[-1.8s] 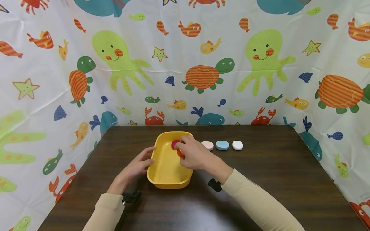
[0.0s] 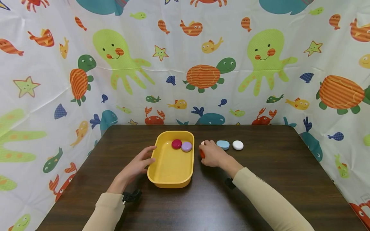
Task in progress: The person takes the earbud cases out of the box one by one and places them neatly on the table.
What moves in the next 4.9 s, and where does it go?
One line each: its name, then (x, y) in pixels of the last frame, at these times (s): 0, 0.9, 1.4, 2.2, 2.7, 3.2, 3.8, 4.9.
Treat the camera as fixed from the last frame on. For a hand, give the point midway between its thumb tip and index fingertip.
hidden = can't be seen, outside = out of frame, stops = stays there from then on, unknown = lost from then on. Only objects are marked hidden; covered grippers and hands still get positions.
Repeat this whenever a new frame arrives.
right hand: (189, 154) (191, 158) (190, 157) (182, 146) (177, 143) (171, 142) (165, 141) (160, 146)

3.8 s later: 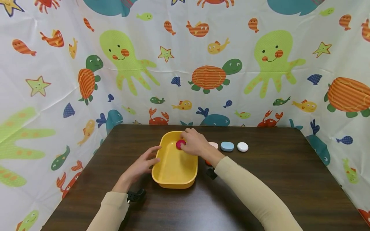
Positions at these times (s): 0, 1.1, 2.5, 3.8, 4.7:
magenta round earbud case: (180, 144) (178, 147) (175, 155) (175, 163) (180, 161)
right hand: (170, 141) (165, 146) (162, 155) (163, 165) (168, 161)

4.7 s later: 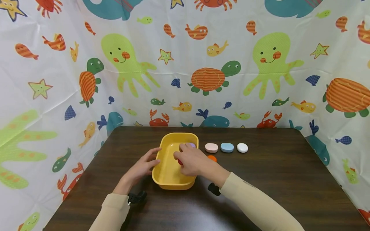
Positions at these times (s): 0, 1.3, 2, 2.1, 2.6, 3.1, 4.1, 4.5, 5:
magenta round earbud case: (180, 162) (200, 155) (212, 157) (214, 157) (221, 159) (223, 160) hidden hidden hidden
right hand: (168, 162) (187, 155) (200, 157) (201, 158) (208, 159) (210, 161) (210, 158) (204, 154) (196, 151)

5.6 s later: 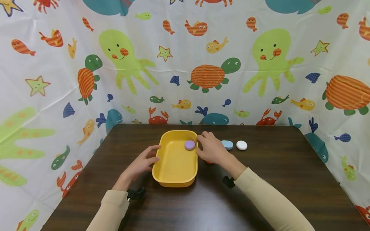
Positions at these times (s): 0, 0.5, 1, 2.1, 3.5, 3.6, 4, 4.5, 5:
lavender round earbud case: (190, 145) (190, 145) (190, 145) hidden hidden hidden hidden (175, 159) (174, 160)
right hand: (185, 144) (178, 141) (173, 139) (167, 144) (165, 150) (165, 151) (165, 152) (162, 158) (161, 160)

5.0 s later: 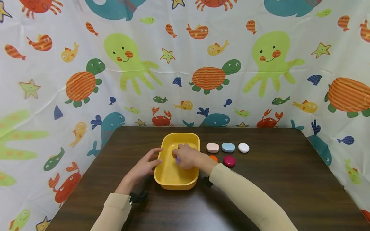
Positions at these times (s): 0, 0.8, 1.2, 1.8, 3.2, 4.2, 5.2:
lavender round earbud case: (178, 160) (180, 158) (181, 157) (188, 154) (220, 155) (244, 159) (246, 163)
right hand: (165, 161) (167, 159) (168, 158) (176, 155) (207, 155) (230, 159) (233, 164)

